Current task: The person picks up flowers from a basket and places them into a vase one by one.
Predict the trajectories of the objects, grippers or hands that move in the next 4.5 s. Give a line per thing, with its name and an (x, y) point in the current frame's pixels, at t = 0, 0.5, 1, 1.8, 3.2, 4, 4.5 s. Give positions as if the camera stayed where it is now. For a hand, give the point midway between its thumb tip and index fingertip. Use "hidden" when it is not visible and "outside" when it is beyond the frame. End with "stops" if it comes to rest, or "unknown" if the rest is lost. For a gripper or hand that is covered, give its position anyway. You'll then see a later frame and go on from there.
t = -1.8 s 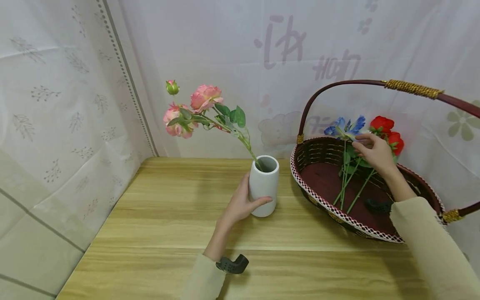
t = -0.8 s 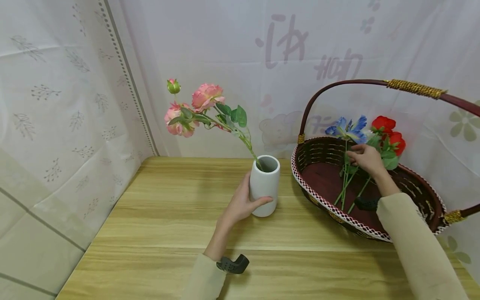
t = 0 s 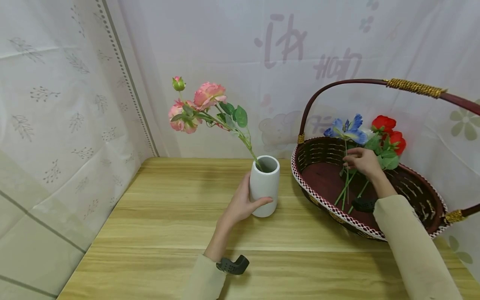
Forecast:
blue iris flower: (346, 134) (347, 132) (348, 124) (349, 112) (345, 117) (330, 114) (324, 111)
right hand: (341, 154) (342, 151) (342, 145) (340, 137) (332, 143) (321, 143) (317, 142)

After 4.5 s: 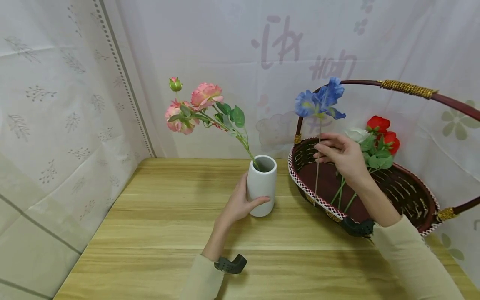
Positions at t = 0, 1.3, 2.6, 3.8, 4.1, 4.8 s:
blue iris flower: (320, 112) (308, 91) (303, 72) (281, 86) (276, 91) (266, 100)
right hand: (314, 142) (299, 123) (286, 104) (269, 116) (266, 120) (260, 130)

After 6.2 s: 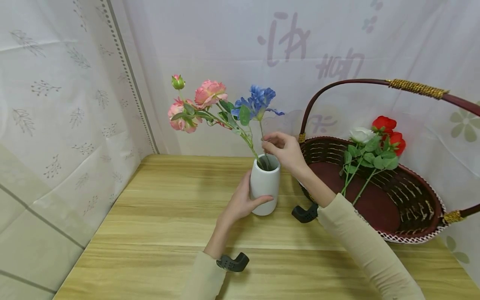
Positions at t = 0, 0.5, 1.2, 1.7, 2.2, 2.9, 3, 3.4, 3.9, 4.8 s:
right hand: (257, 142) (256, 146) (256, 149) (257, 150) (258, 150) (268, 150) (270, 151) (274, 154) (280, 156) (304, 154)

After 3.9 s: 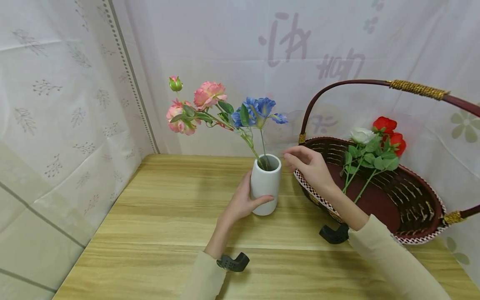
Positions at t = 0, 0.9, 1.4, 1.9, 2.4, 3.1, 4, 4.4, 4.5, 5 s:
right hand: (281, 156) (305, 154) (315, 152) (327, 144) (337, 142) (351, 143) (361, 148) (362, 152) (362, 152) (361, 158)

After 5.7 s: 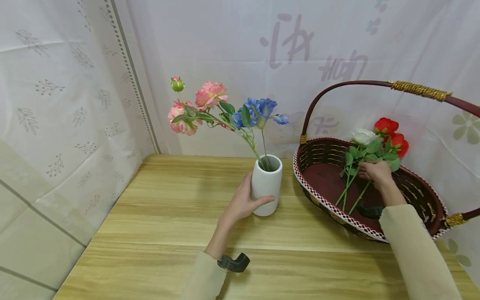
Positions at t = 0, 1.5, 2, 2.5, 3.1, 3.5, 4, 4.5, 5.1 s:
red rose with leafy stem: (373, 148) (371, 143) (368, 136) (371, 132) (372, 129) (367, 131) (360, 132) (347, 135) (334, 139)
right hand: (358, 163) (358, 152) (358, 145) (361, 139) (362, 135) (358, 137) (349, 139) (337, 142) (324, 147)

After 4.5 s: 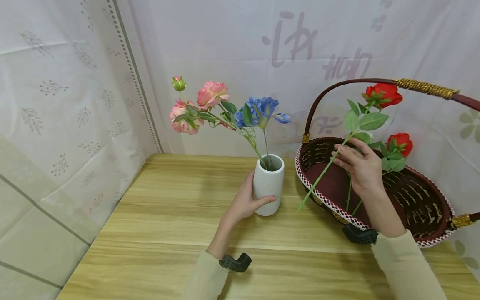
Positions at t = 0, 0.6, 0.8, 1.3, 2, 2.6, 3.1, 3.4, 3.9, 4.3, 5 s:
red rose with leafy stem: (350, 134) (336, 138) (333, 140) (322, 142) (317, 132) (319, 115) (327, 98) (331, 91) (336, 81) (340, 77) (327, 85)
right hand: (340, 142) (326, 146) (323, 148) (311, 152) (307, 144) (309, 126) (315, 111) (319, 103) (322, 93) (322, 89) (310, 97)

